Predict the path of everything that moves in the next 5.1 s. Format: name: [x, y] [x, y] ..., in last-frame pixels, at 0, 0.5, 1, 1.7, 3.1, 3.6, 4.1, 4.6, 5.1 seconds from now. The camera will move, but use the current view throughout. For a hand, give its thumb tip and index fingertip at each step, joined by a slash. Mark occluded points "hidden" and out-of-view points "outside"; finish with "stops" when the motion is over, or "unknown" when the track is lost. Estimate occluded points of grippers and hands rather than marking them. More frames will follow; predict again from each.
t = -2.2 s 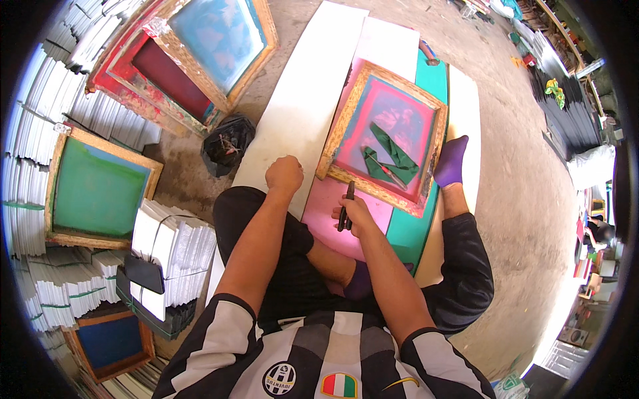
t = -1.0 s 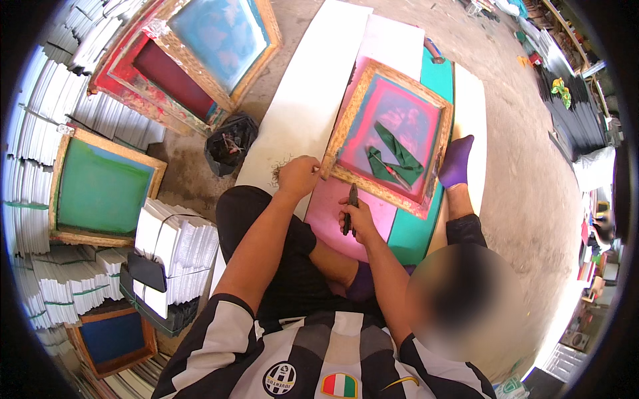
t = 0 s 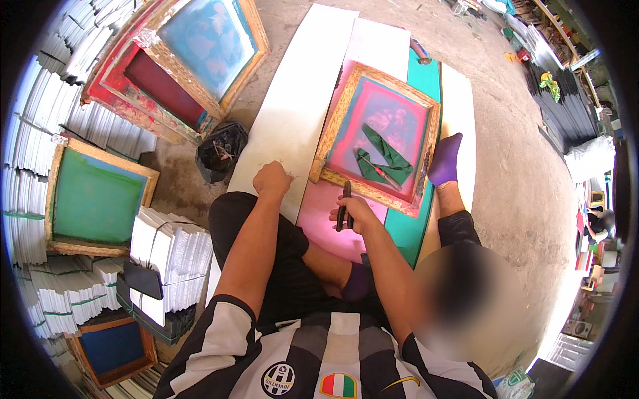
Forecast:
black-handled pliers: [345, 203] [346, 203] [344, 205] [345, 203] [354, 208] [354, 206] [354, 206] [337, 213] [355, 205]
left hand: [291, 176]/[279, 175] [304, 178]/[288, 179] [308, 176]/[293, 180] [312, 175]/[297, 181] [293, 178]/[287, 176] [294, 180]/[285, 178] [300, 178]/[296, 177] [328, 193]/[330, 189] [285, 175]/[277, 173]
right hand: [339, 200]/[338, 200] [339, 201]/[338, 203] [338, 201]/[335, 205] [337, 198]/[337, 201] [349, 203]/[347, 202] [348, 199]/[347, 201] [345, 203]/[346, 202] [330, 219]/[326, 210] [348, 201]/[346, 201]

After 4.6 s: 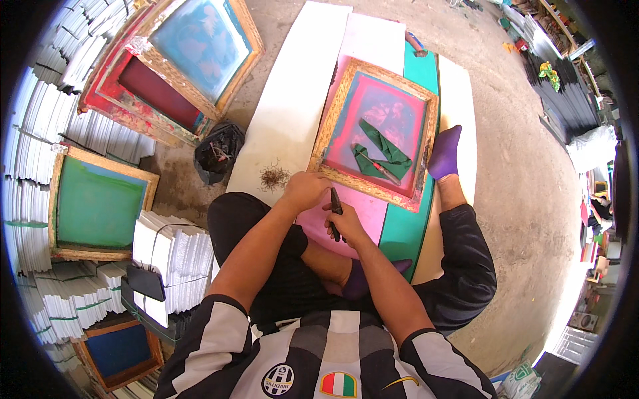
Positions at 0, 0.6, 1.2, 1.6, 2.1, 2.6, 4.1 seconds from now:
black-handled pliers: [336, 210] [354, 202] [354, 201] [351, 201] [334, 208] [344, 202] [342, 203]
left hand: [326, 190]/[328, 186] [282, 174]/[275, 172] [299, 174]/[285, 176] [300, 172]/[289, 176] [325, 187]/[326, 184] [291, 173]/[284, 174] [314, 177]/[311, 174]
right hand: [329, 217]/[325, 207] [347, 197]/[345, 198] [347, 198]/[346, 199] [345, 199]/[343, 199] [327, 213]/[322, 205] [337, 198]/[336, 196] [337, 205]/[334, 205]

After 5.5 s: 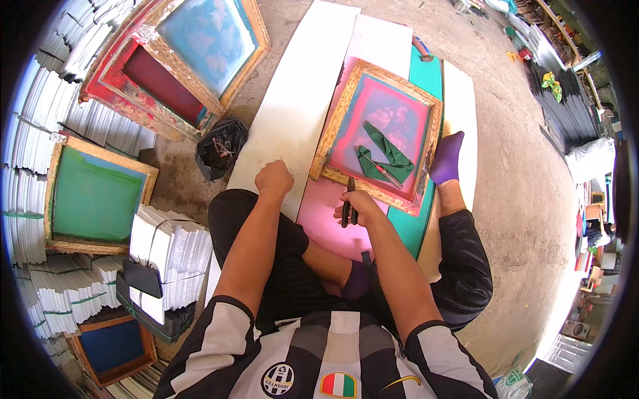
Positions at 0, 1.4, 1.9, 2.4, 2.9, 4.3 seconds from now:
black-handled pliers: [350, 200] [351, 200] [350, 202] [348, 200] [313, 202] [335, 203]
left hand: [285, 175]/[281, 174] [310, 179]/[305, 176] [313, 177]/[306, 176] [319, 177]/[314, 174] [306, 165]/[308, 177] [293, 163]/[287, 165]
right hand: [342, 195]/[341, 198] [342, 195]/[342, 194] [343, 201]/[342, 203] [341, 199]/[342, 201] [306, 200]/[302, 195] [325, 200]/[325, 201]

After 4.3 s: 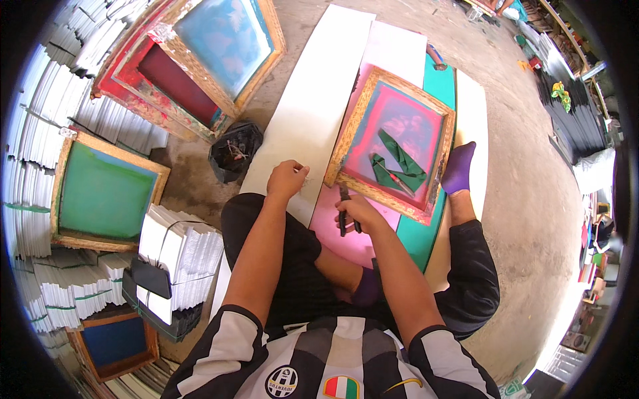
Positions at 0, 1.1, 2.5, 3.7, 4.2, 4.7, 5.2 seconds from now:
black-handled pliers: [347, 209] [362, 209] [311, 193] [379, 208] [382, 202] [370, 208] [364, 209]
left hand: [306, 168]/[300, 170] [325, 175]/[316, 175] [299, 168]/[302, 165] [311, 156]/[305, 161] [316, 155]/[309, 159] [319, 156]/[312, 160] [320, 164]/[312, 166]
right hand: [337, 207]/[337, 207] [356, 206]/[356, 213] [301, 191]/[299, 196] [369, 208]/[373, 209] [372, 205]/[378, 208] [368, 210]/[370, 212] [358, 214]/[364, 208]

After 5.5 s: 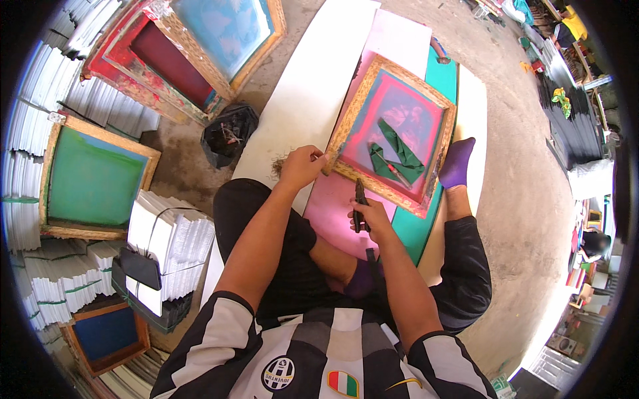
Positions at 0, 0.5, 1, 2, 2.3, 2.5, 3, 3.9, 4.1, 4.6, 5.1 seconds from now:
black-handled pliers: [360, 203] [375, 199] [375, 194] [363, 196] [349, 203] [345, 202] [334, 203] [352, 222] [360, 218] [367, 217] [367, 217]
red-handled screwdriver: [392, 169] [392, 169] [392, 169] [392, 169] [392, 169] [392, 169] [392, 169] [392, 169] [392, 169] [391, 171] [395, 184]
left hand: [328, 157]/[319, 158] [331, 157]/[325, 162] [335, 158]/[327, 159] [333, 162]/[327, 163] [342, 177]/[337, 181] [338, 178]/[334, 181] [290, 156]/[281, 159] [353, 202]/[361, 181] [353, 201]/[359, 179] [347, 186]/[354, 173] [351, 185]/[361, 179]
right hand: [353, 204]/[352, 203] [367, 199]/[368, 199] [368, 193]/[372, 193] [356, 205]/[361, 202] [342, 213]/[346, 208] [336, 211]/[340, 206] [322, 209]/[324, 208] [345, 233]/[349, 219] [351, 230]/[357, 216] [394, 181]/[401, 176] [392, 193]/[396, 189]

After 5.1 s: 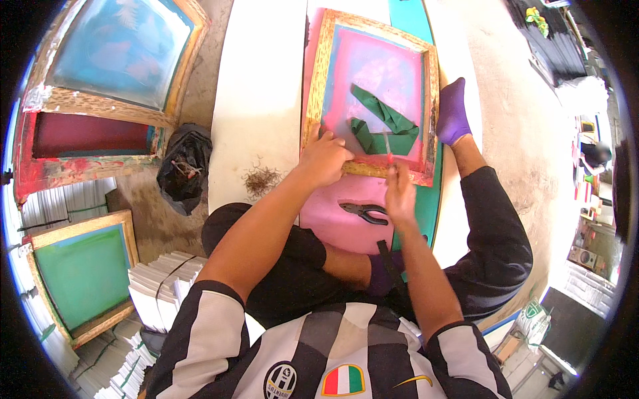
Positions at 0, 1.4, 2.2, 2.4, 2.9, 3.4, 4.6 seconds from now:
red-handled screwdriver: [390, 160] [351, 185] [353, 189] [353, 190] [352, 186] stops
right hand: [390, 169]/[392, 162] [342, 199]/[354, 180] [352, 193]/[351, 185] [350, 192]/[355, 180] [348, 190]/[356, 178] [342, 191]/[351, 179] [349, 190]/[355, 176]

